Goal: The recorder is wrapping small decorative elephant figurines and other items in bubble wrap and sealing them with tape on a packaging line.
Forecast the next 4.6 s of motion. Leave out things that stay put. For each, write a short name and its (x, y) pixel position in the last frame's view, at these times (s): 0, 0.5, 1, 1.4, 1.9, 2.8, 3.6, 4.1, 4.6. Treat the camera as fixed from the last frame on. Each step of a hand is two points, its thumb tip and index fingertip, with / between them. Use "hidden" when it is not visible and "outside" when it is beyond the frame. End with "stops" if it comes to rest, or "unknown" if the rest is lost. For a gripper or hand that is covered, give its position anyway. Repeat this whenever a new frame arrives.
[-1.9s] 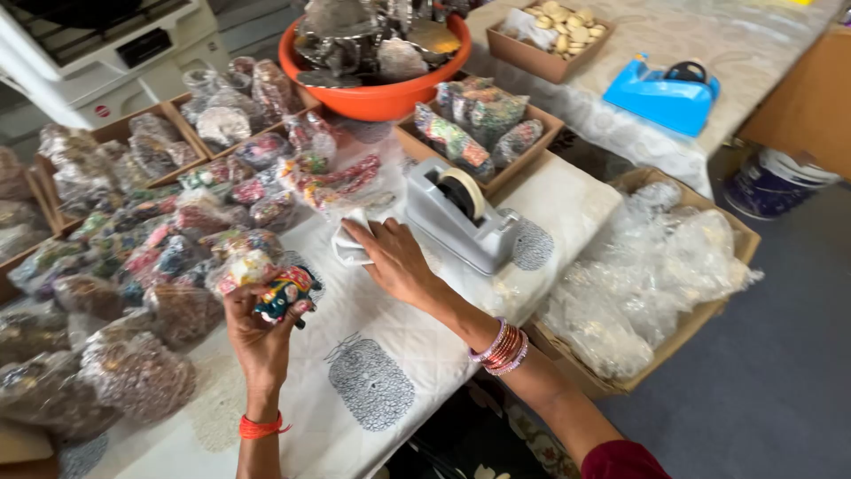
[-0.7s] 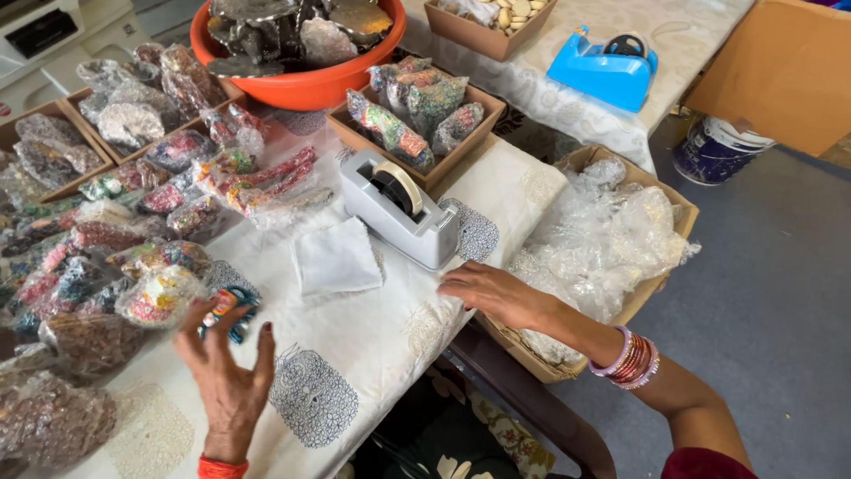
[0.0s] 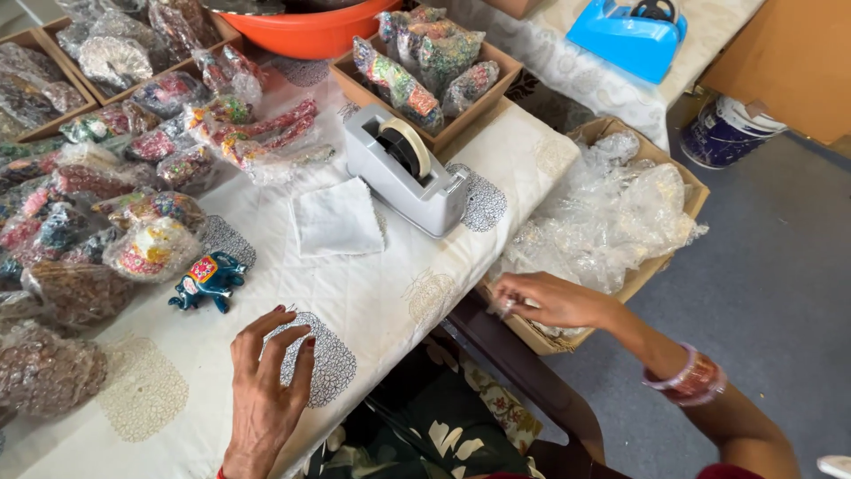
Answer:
clear bubble wrap sheet: hidden hidden hidden hidden hidden (590, 233) (621, 210) (560, 171) (551, 168)
bunch of bubble wrap scraps: (641, 210) (641, 210) (641, 210) (641, 210) (641, 210) (661, 212) (697, 213) (648, 211) (640, 210)
left hand: (309, 348)/(305, 331) (317, 357)/(320, 336) (365, 342)/(366, 330) (522, 288)/(549, 270) (553, 320)/(537, 305) (551, 310)/(569, 286) (616, 159)/(582, 131) (516, 133)/(504, 121) (530, 121)/(500, 109)
right hand: (503, 307)/(497, 303) (645, 382)/(627, 368) (557, 371)/(554, 355) (567, 372)/(563, 360) (604, 280)/(592, 272) (672, 214)/(648, 191) (679, 213)/(671, 183) (612, 236)/(602, 222) (629, 196)/(601, 176)

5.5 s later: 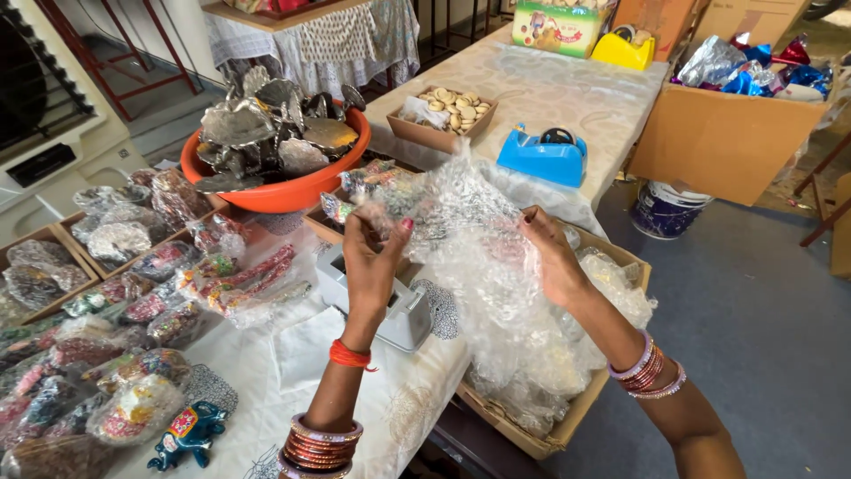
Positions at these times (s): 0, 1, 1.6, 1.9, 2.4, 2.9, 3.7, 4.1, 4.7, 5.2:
clear bubble wrap sheet: (479, 253) (215, 383) outside outside (171, 456) outside outside outside outside outside
left hand: (407, 225)/(388, 214) (86, 362)/(103, 355) outside (13, 445)/outside outside outside outside outside outside outside
right hand: (520, 221)/(515, 226) (266, 283)/(246, 262) (149, 470)/(132, 375) outside (209, 353)/(204, 345) (258, 358)/(238, 351) (295, 429)/(269, 415) outside (233, 423)/(229, 429) (201, 470)/(191, 405)

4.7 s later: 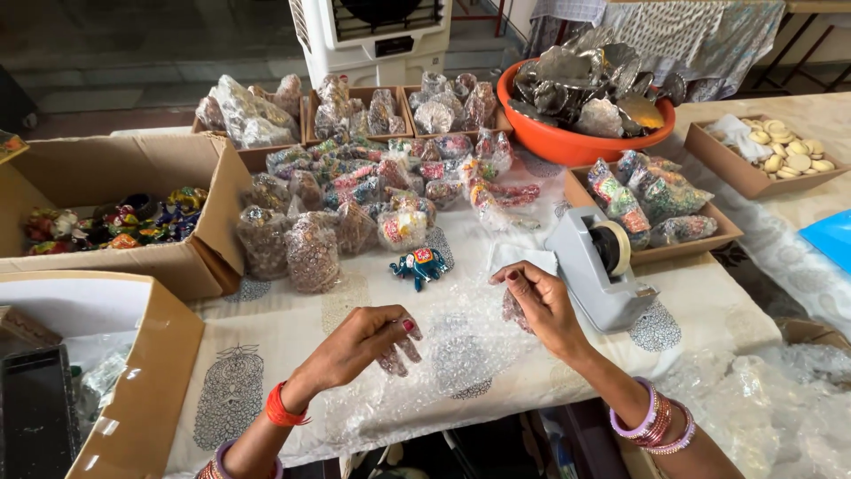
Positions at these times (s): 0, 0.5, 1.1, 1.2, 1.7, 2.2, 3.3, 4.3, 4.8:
clear bubble wrap sheet: (452, 339) (436, 348) (426, 321) (426, 325) (426, 314) (386, 356) (419, 295) (404, 264) (394, 294)
left hand: (407, 328)/(414, 342) (411, 328)/(408, 330) (329, 322)/(335, 307) (321, 310)/(332, 301) (302, 260)/(323, 274) (376, 255)/(387, 282) (345, 260)/(336, 258) (429, 187)/(450, 171) (431, 171)/(453, 188)
right hand: (510, 282)/(496, 285) (485, 294)/(499, 250) (511, 241)/(515, 233) (514, 231)/(518, 225) (518, 220)/(524, 213) (391, 323)/(388, 290) (600, 336)/(593, 326) (573, 339)/(562, 300) (477, 298)/(475, 278)

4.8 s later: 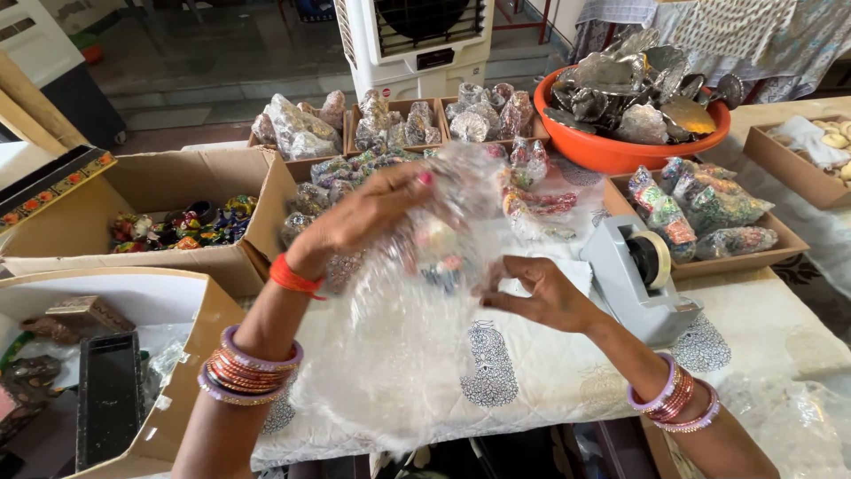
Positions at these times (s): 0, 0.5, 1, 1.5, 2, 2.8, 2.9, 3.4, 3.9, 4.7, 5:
grey tape dispenser: (638, 281) (638, 281) (638, 281) (638, 281) (638, 281) (638, 281) (638, 281) (638, 281) (638, 281) (638, 281) (642, 255)
clear bubble wrap sheet: (399, 306) (448, 312) (492, 344) (525, 359) (523, 354) (652, 331) (665, 339) (724, 338) (741, 291) outside (700, 419)
left hand: (430, 188)/(454, 204) (416, 199)/(413, 178) (488, 329)/(478, 260) (526, 334)/(529, 273) (525, 295)/(520, 279) (679, 326)/(716, 315) (712, 345)/(767, 321) (824, 317)/outside (807, 274)/outside (785, 307)/outside (632, 349)/(686, 354)
right hand: (485, 312)/(484, 292) (536, 254)/(533, 248) (540, 264)/(537, 253) (691, 281)/(690, 261) (628, 385)/(620, 377) outside outside outside outside (687, 318)/(731, 254) (678, 299)/(733, 219)

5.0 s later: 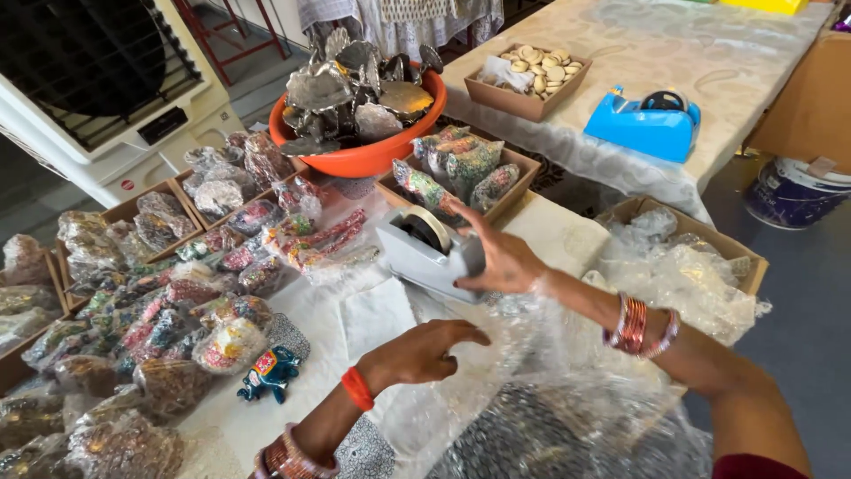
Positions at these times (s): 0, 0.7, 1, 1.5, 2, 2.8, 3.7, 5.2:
grey tape dispenser: (428, 253) (430, 275) stops
clear bubble wrap sheet: (519, 399) (450, 408) (466, 412) stops
crumpled bubble wrap sheet: hidden hidden hidden (669, 303) (670, 293) (579, 251) (575, 237) (528, 195)
left hand: (446, 364)/(486, 340) (405, 325)/(414, 305) (396, 306)/(394, 285) (566, 328)/(575, 305) (615, 304)/(612, 287) (548, 224)/(559, 243) (540, 202)/(543, 215) (490, 153)/(492, 180)
right hand: (459, 291)/(457, 201) (457, 314)/(453, 234) (531, 279)/(535, 230) (701, 255)/(694, 243) (767, 234)/(767, 227) (612, 264)/(616, 219) (645, 223)/(641, 225) (579, 305)/(580, 298)

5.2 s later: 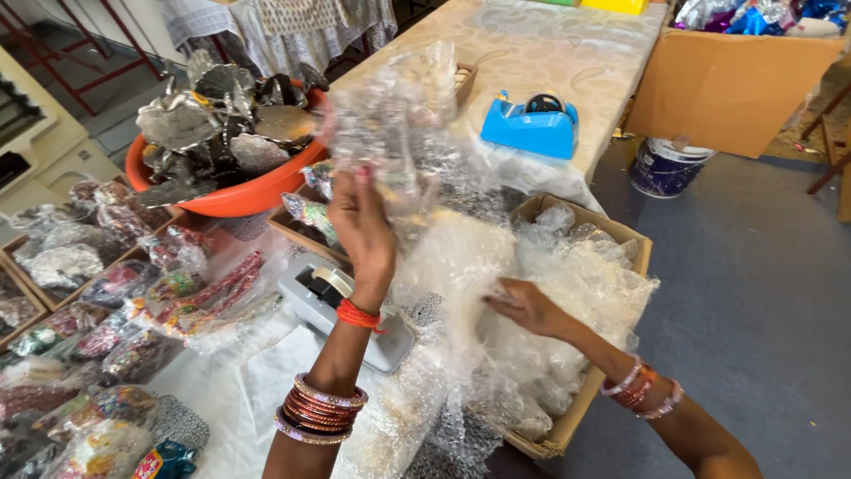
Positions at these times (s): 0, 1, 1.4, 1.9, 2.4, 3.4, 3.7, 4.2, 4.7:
grey tape dispenser: (339, 309) (339, 309) (339, 309) (339, 309) (339, 309) (325, 354) (318, 351) (311, 346) (313, 329)
crumpled bubble wrap sheet: (419, 206) (370, 384) (350, 434) (292, 434) (328, 453) outside (471, 454) (418, 461) (432, 451)
left hand: (363, 170)/(370, 200) (322, 326)/(338, 329) (250, 393)/(275, 390) (255, 478)/(240, 446) outside/(263, 429) outside (422, 428)/(442, 406) (401, 429)/(421, 412) (400, 413)/(416, 400)
right hand: (489, 308)/(490, 299) (421, 310)/(419, 242) (371, 334)/(369, 317) (331, 365)/(335, 343) (354, 369)/(346, 364) (327, 362)/(314, 295) (306, 348)/(301, 290) (352, 386)/(365, 275) (348, 351)/(356, 247)

